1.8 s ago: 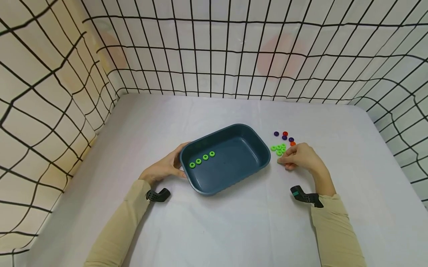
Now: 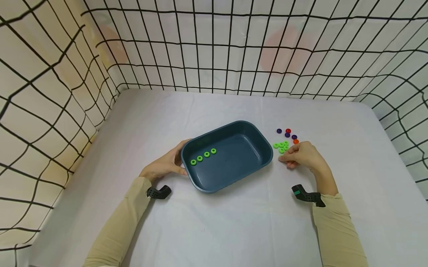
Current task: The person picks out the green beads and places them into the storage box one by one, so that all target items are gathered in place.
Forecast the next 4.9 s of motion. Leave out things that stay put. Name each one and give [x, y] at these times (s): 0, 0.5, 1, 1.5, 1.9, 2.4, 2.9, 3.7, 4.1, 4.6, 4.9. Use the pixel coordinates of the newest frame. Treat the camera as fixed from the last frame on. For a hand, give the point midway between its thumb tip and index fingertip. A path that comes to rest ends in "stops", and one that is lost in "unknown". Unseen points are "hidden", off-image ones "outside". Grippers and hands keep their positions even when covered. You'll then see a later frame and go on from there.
green ring bead: hidden hidden [252, 126] [220, 139] [220, 143] [220, 145] stops
right hand: [284, 158] [290, 145] [257, 127] [226, 138] [224, 143] [224, 144] [224, 144] [224, 145] [224, 143] [243, 126] [276, 128]

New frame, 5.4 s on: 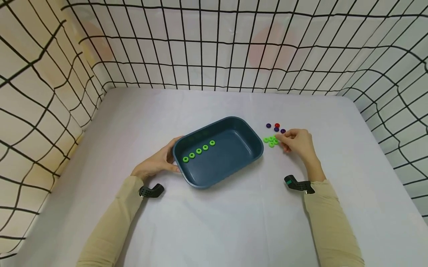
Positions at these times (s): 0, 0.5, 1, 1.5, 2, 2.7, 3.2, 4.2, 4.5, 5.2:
green ring bead: [276, 142] [276, 142] [275, 142] [274, 143] [275, 143] [267, 124] [226, 124] [220, 141] stops
right hand: [281, 138] [280, 142] [279, 143] [279, 142] [280, 142] [272, 123] [231, 123] [223, 140] [223, 138] [277, 136]

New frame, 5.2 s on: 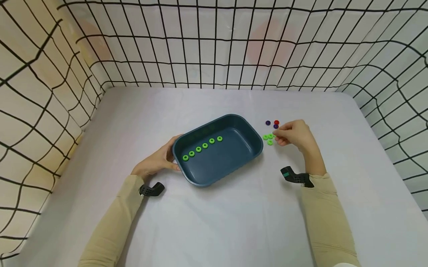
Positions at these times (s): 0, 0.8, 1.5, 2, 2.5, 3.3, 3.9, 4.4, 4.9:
green ring bead: [270, 142] [269, 143] [272, 141] [257, 114] [207, 134] [189, 161] stops
right hand: [277, 133] [273, 143] [277, 138] [261, 114] [214, 135] [192, 160] [190, 162] [196, 151] [258, 130]

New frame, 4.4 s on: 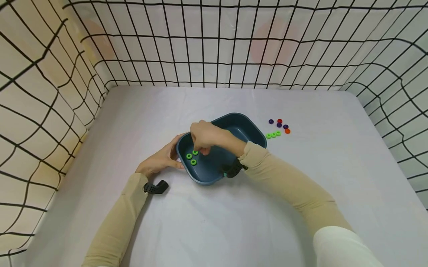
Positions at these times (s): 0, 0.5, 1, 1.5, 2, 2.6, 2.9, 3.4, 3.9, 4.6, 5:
green ring bead: [278, 133] [278, 133] [278, 133] [278, 133] [277, 133] [277, 134] [277, 135] [278, 136] [279, 136] [284, 130] [265, 117]
right hand: [200, 149] [262, 129] [285, 133] [283, 135] [283, 133] [281, 134] [281, 134] [283, 135] [283, 134] [288, 127] [269, 115]

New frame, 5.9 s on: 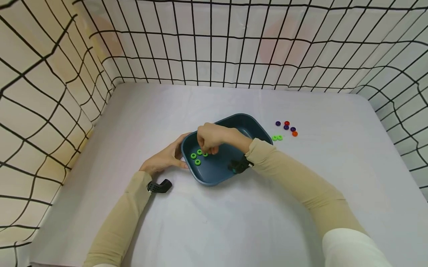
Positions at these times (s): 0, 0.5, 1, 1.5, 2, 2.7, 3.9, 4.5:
green ring bead: [280, 137] [280, 137] [280, 137] [280, 137] [280, 137] [279, 139] [279, 138] [272, 117]
right hand: [206, 154] [205, 159] [203, 151] [283, 125] [287, 134] [284, 137] [284, 138] [275, 117]

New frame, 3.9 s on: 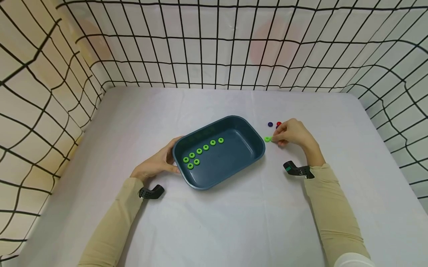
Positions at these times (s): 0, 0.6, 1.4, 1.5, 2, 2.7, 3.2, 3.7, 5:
green ring bead: [272, 139] [264, 118] [204, 148] [203, 151] [203, 158] stops
right hand: [277, 139] [267, 118] [208, 148] [206, 150] [205, 157] [204, 156] [214, 135] [267, 122] [270, 139]

